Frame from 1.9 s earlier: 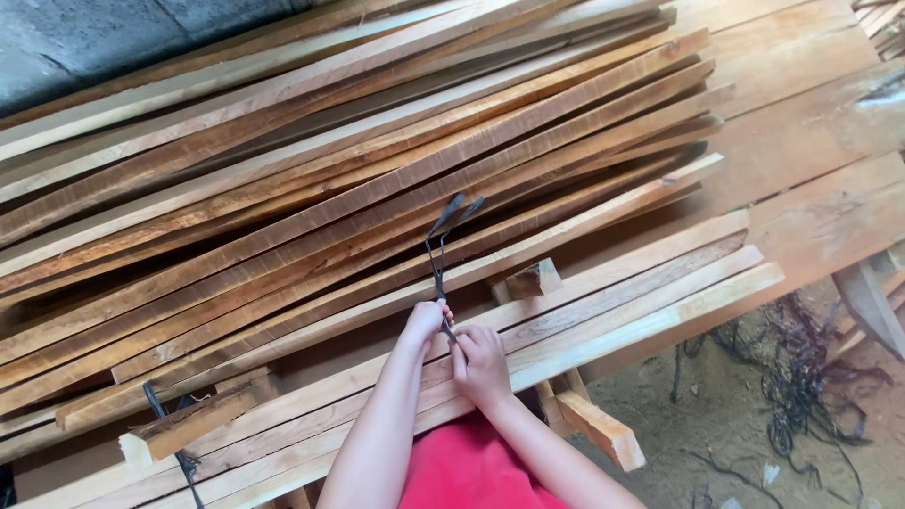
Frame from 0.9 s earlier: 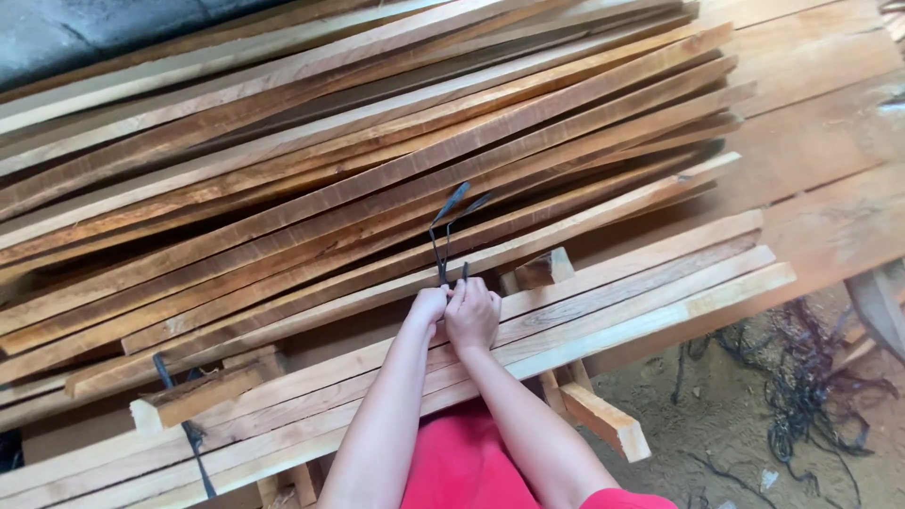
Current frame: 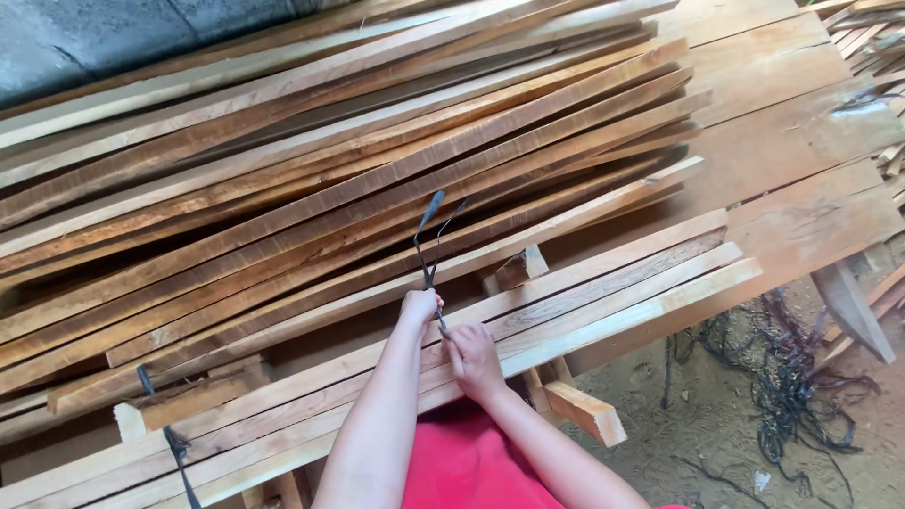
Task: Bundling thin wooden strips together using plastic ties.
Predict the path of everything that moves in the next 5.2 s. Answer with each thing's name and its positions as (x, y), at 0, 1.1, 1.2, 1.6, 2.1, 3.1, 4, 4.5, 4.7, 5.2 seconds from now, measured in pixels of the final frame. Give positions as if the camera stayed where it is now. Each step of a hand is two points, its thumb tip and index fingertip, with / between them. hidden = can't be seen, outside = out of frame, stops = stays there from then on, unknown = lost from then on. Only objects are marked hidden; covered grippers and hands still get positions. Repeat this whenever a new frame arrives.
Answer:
black plastic tie: (437, 308) (435, 291) (433, 293) (446, 290) (448, 299) stops
left hand: (431, 291)/(440, 301) (426, 277)/(429, 286) (427, 272)/(429, 284) (456, 293)/(455, 282) (433, 308)/(436, 309) (443, 309)/(445, 305) (445, 307)/(446, 304) (443, 300)/(443, 303) (445, 297)/(445, 309) (438, 285)/(442, 304)
right hand: (445, 338)/(445, 352) (441, 298)/(443, 300) (442, 301)/(442, 304) (445, 301)/(438, 306) (446, 299)/(443, 305) (450, 305)/(445, 304) (444, 313)/(453, 308) (452, 310)/(452, 307) (450, 308)/(454, 308) (445, 308)/(457, 316)

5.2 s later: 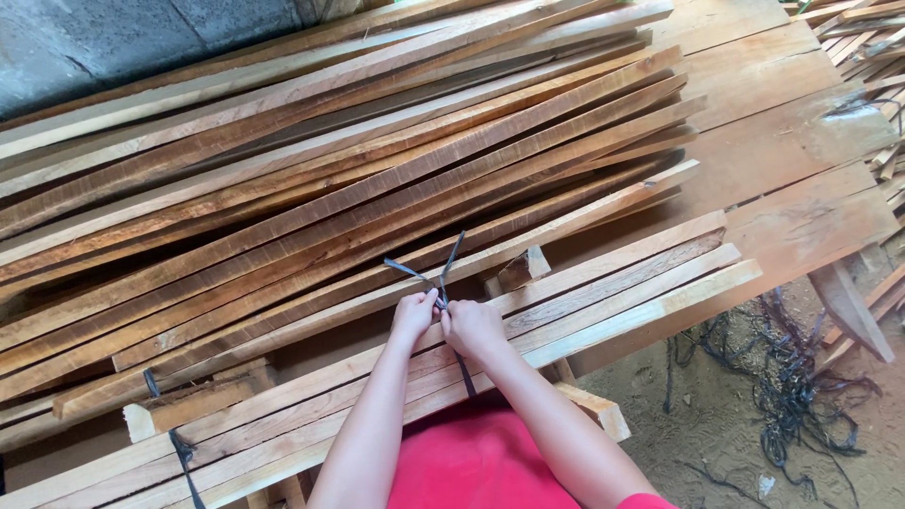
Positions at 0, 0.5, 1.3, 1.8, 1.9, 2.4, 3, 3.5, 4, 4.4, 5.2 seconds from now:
black plastic tie: (443, 305) (444, 316) (450, 310) (453, 315) (451, 324) stops
left hand: (436, 292)/(441, 311) (436, 288)/(439, 304) (438, 286)/(449, 299) (442, 282)/(452, 291) (440, 279)/(451, 292) (447, 317)/(445, 312) (448, 315)/(448, 313) (439, 315)/(441, 313) (395, 369)/(372, 344) stops
right hand: (444, 314)/(456, 322) (452, 340)/(463, 349) (462, 316)/(455, 321) (458, 332)/(456, 342) (461, 335)/(458, 335) (439, 298)/(454, 308) (442, 283)/(440, 290) (446, 287)/(449, 284) (467, 336)/(466, 309) stops

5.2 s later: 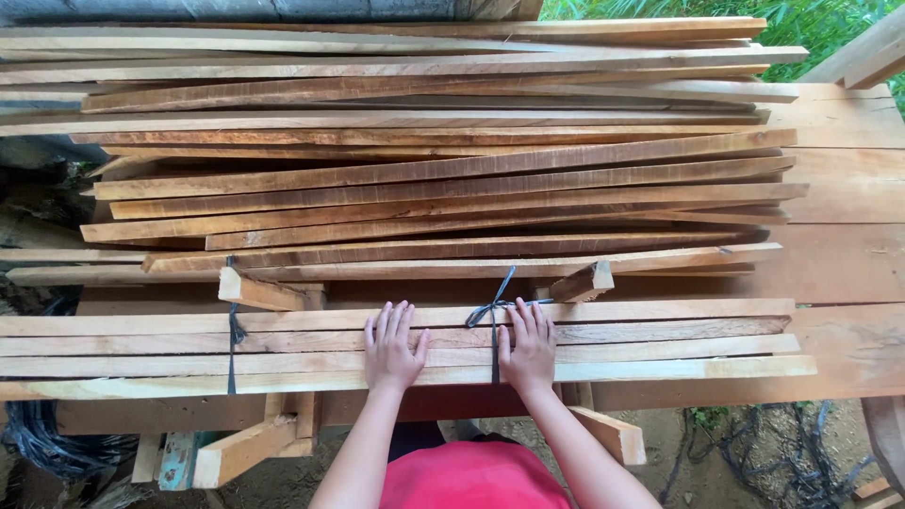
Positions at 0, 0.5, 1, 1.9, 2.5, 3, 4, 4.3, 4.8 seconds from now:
bundle of thin wooden strips: (392, 348) (392, 350) (393, 347) (393, 351) (398, 351) (401, 353) (413, 356) (413, 368) (409, 373)
left hand: (428, 336)/(412, 308) (428, 342)/(410, 312) (429, 340)/(414, 311) (423, 338)/(416, 322) (378, 384)/(381, 396) (386, 374)/(393, 370) (401, 392)/(411, 386) (377, 394)/(403, 386) (356, 374)/(389, 368)
right hand: (501, 332)/(509, 310) (502, 331)/(511, 307) (502, 333)/(508, 311) (440, 332)/(444, 308) (406, 340)/(424, 315) (409, 354)/(433, 311) (439, 377)/(455, 319) (433, 393)/(455, 336) (368, 344)/(388, 351)

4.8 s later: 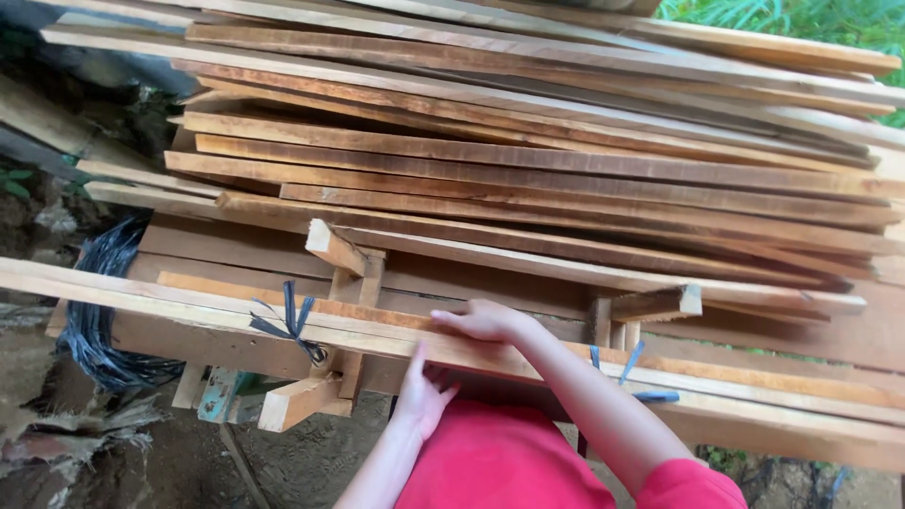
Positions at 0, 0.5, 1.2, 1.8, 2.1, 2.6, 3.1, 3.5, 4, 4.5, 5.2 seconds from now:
bundle of thin wooden strips: (467, 353) (422, 338) (423, 338) (475, 352) (473, 357) (463, 348) (468, 349) (476, 339) (474, 352) (486, 340) (480, 336)
left hand: (418, 344)/(443, 343) (295, 348)/(328, 323) (295, 341)/(328, 321) (444, 333)/(457, 349) (473, 342)/(488, 360) (470, 336)/(482, 349) (453, 336)/(462, 348) (461, 346)/(469, 357) (457, 362)/(467, 361) (502, 390)/(488, 352) (482, 385)/(502, 328)
right hand: (435, 317)/(447, 327) (322, 298)/(345, 307) (322, 294)/(342, 310) (495, 323)/(508, 340) (486, 332)/(496, 335) (490, 322)/(511, 330) (477, 316)/(483, 340) (486, 312)/(530, 325) (487, 324)/(518, 317) (516, 331)/(535, 306) (526, 303)/(544, 314)

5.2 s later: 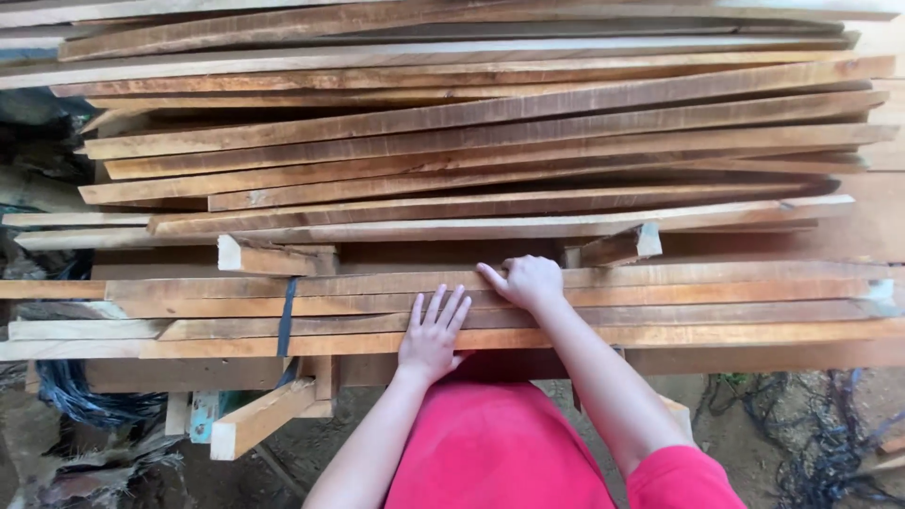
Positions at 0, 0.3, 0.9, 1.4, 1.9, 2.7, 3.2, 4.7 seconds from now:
bundle of thin wooden strips: (445, 311) (447, 310) (424, 318) (424, 318) (440, 313) (440, 321) (438, 319) (452, 326)
left hand: (459, 358)/(467, 298) (421, 332)/(404, 314) (313, 318)/(347, 338) (315, 323)/(349, 342) (310, 316)/(346, 339) (310, 337)/(344, 350) (319, 348)/(356, 350) (449, 352)/(439, 301)
right hand: (483, 269)/(507, 276) (438, 283)/(461, 275) (346, 299)/(381, 287) (347, 297)/(372, 279) (472, 280)/(488, 276) (453, 287)/(488, 294) (455, 305)/(467, 281) (493, 299)/(520, 312)

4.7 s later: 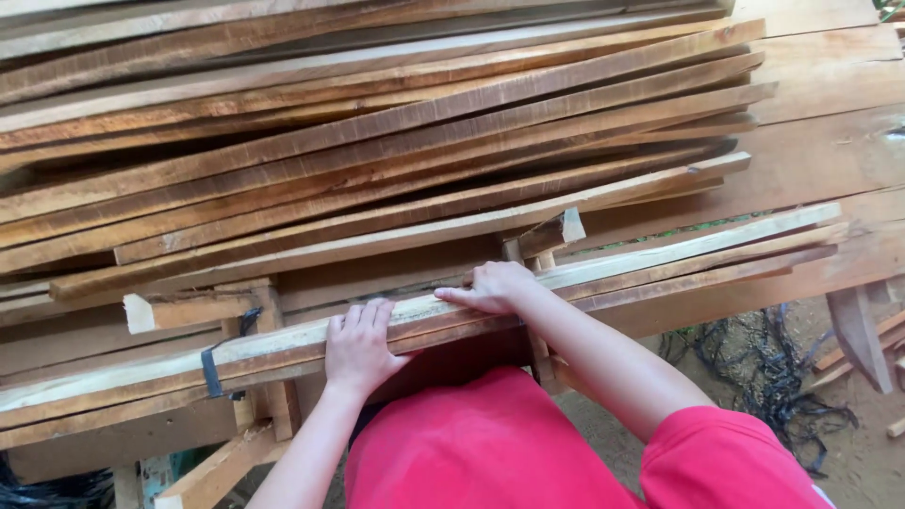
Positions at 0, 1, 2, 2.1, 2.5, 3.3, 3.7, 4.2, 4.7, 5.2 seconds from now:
bundle of thin wooden strips: (407, 325) (391, 347) (394, 355) (389, 348) (405, 368) (495, 448) (611, 447) (808, 436) (895, 383) outside
left hand: (410, 350)/(390, 303) (275, 375)/(313, 384) (292, 391)/(314, 395) (284, 392)/(312, 387) (280, 426)/(317, 403) (355, 473)/(402, 429) (500, 435)/(515, 404) (767, 391)/(743, 388) (889, 326)/(843, 326) outside
right hand: (440, 292)/(472, 298) (423, 314)/(445, 294) (398, 320)/(425, 314) (398, 309)/(432, 304) (429, 322)/(472, 303) (584, 428)/(623, 397) (693, 491)/(707, 468) (875, 491)/(843, 484) outside/(903, 452) outside

